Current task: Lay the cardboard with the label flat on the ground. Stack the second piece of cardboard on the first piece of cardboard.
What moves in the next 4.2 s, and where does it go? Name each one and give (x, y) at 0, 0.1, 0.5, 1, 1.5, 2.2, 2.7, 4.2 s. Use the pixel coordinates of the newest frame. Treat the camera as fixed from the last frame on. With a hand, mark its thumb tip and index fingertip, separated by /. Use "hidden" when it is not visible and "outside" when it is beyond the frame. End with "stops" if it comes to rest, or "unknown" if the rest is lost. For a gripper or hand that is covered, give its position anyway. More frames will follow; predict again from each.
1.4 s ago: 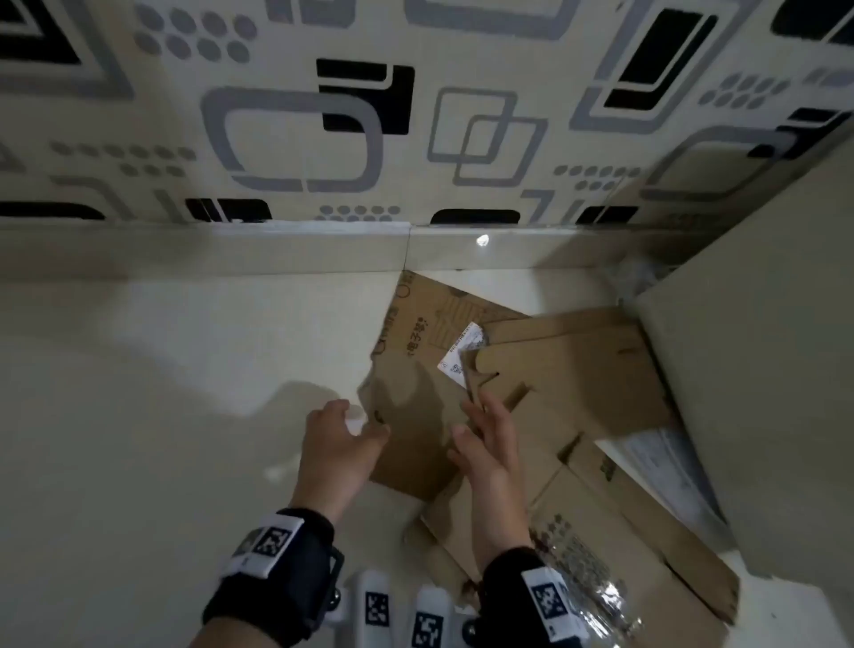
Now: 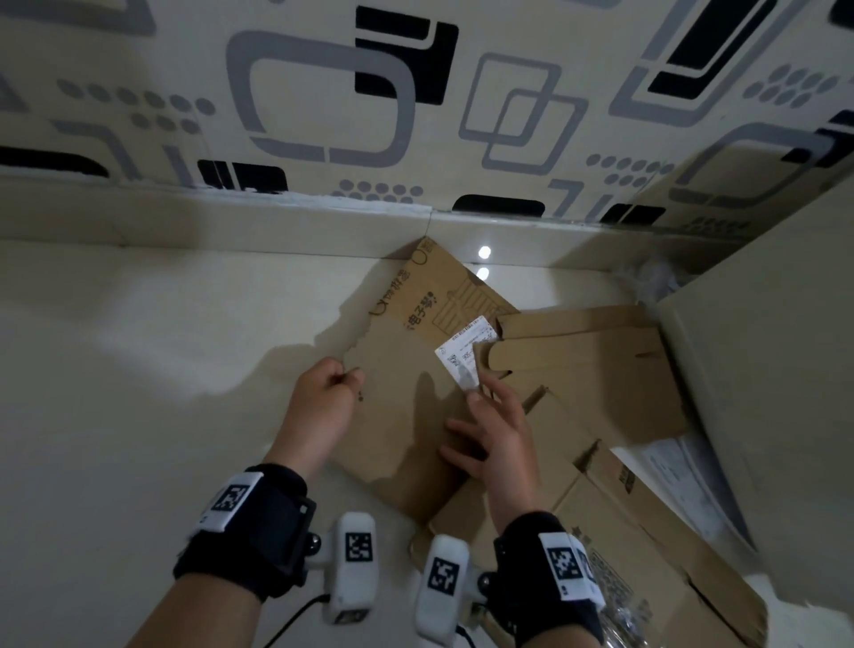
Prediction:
flattened cardboard with white shipping label: (416, 378) (398, 378) (285, 419) (286, 376) (273, 368) (299, 404) stops
small plain flattened cardboard with tabs: (587, 370) (587, 370) (587, 370) (587, 370) (587, 370) (587, 370) (587, 370) (338, 335)
left hand: (359, 369)/(345, 393) (334, 362)/(326, 391) (164, 352)/(173, 345) (143, 392)/(164, 398) (169, 395)/(170, 438) (473, 366)/(445, 333) (512, 376)/(464, 363) (221, 296)/(237, 294)
right hand: (472, 393)/(480, 370) (474, 391)/(482, 367) (432, 389)/(458, 361) (396, 398)/(381, 389) (400, 416)/(388, 369) (516, 406)/(523, 359) (540, 421)/(550, 380) (450, 361)/(463, 341)

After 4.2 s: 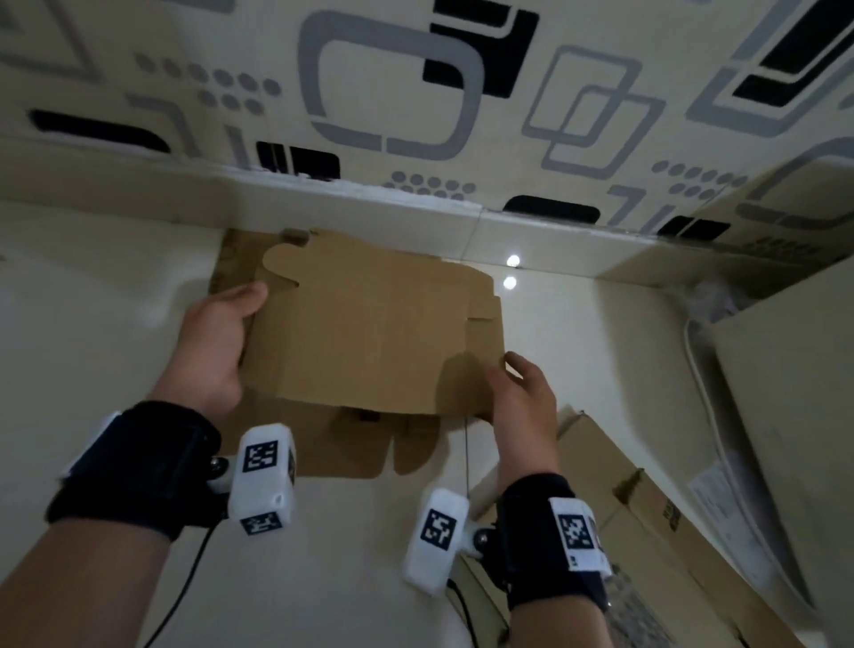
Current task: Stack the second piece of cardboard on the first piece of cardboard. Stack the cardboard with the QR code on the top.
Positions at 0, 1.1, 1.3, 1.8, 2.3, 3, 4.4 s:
small plain flattened cardboard with tabs: (375, 329) (333, 308) (331, 305) (331, 305) (331, 305) (331, 305) hidden
flattened cardboard box with QR code: (634, 581) (634, 581) (634, 581) (634, 581) (613, 589) (567, 528) (337, 304)
left hand: (267, 278)/(281, 278) (249, 348)/(236, 275) (335, 363)/(348, 305) (524, 471)/(507, 457) (589, 488)/(561, 467) (578, 431)/(567, 414) (177, 289)/(177, 229)
right hand: (491, 365)/(504, 345) (404, 373)/(463, 347) (455, 372)/(502, 342) (611, 451)/(660, 443) (653, 508)/(669, 482) (721, 546)/(757, 527) (480, 323)/(493, 309)

